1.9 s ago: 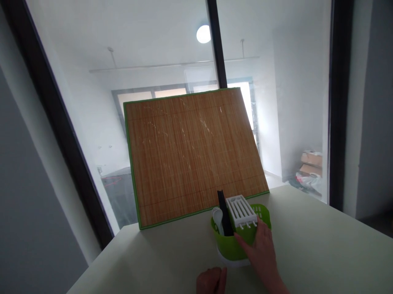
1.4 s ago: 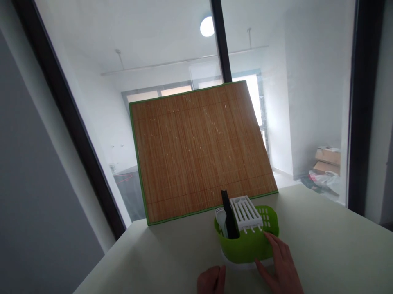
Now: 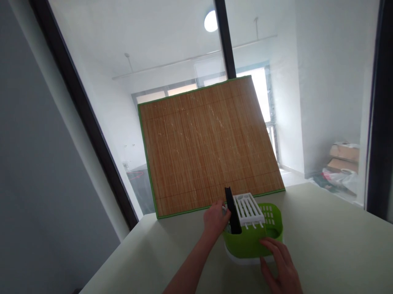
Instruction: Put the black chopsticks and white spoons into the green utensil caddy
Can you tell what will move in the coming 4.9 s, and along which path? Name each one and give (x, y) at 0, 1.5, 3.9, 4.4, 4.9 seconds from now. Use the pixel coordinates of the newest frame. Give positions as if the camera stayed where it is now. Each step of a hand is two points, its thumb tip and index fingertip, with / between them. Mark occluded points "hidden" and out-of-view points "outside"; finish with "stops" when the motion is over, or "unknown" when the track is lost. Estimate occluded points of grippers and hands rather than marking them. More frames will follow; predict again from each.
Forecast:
bunch of white spoons: (224, 214) (224, 213) outside outside outside
left hand: (226, 209)/(223, 209) (228, 215)/(225, 207) (148, 282)/(141, 289) (149, 270)/(142, 268) (224, 196)/(224, 196)
right hand: (265, 259)/(262, 243) (264, 264)/(255, 257) unknown

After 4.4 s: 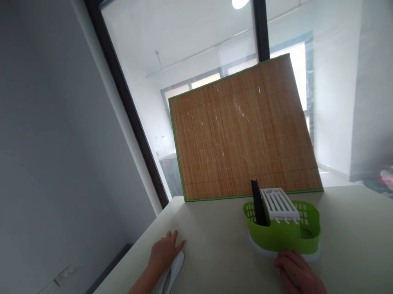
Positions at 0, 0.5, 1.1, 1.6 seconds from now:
bunch of white spoons: (172, 274) (172, 260) stops
left hand: (182, 239)/(176, 236) (251, 187)/(249, 187) (252, 185)/(253, 190) (257, 199)/(261, 208)

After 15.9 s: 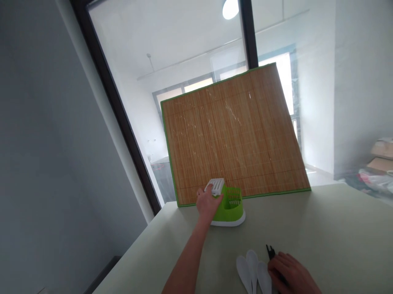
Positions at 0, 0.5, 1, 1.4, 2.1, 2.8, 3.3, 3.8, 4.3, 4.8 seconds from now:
green utensil caddy: (223, 205) (271, 214) (266, 216) (260, 220) stops
pair of black chopsticks: hidden hidden hidden hidden hidden hidden (291, 273) (290, 281) (297, 280) (303, 251)
left hand: (221, 195)/(211, 186) (273, 205)/(255, 185) (256, 218)/(245, 206) (250, 227)/(246, 225) (239, 216)/(237, 208) (237, 218)/(234, 212) (239, 220)/(236, 213) (243, 223)/(240, 214) (244, 223)/(241, 215) (273, 247)/(271, 232)
right hand: (272, 271)/(271, 277) (275, 265)/(274, 270) (291, 251)/(285, 250) (290, 256)/(285, 255) unknown

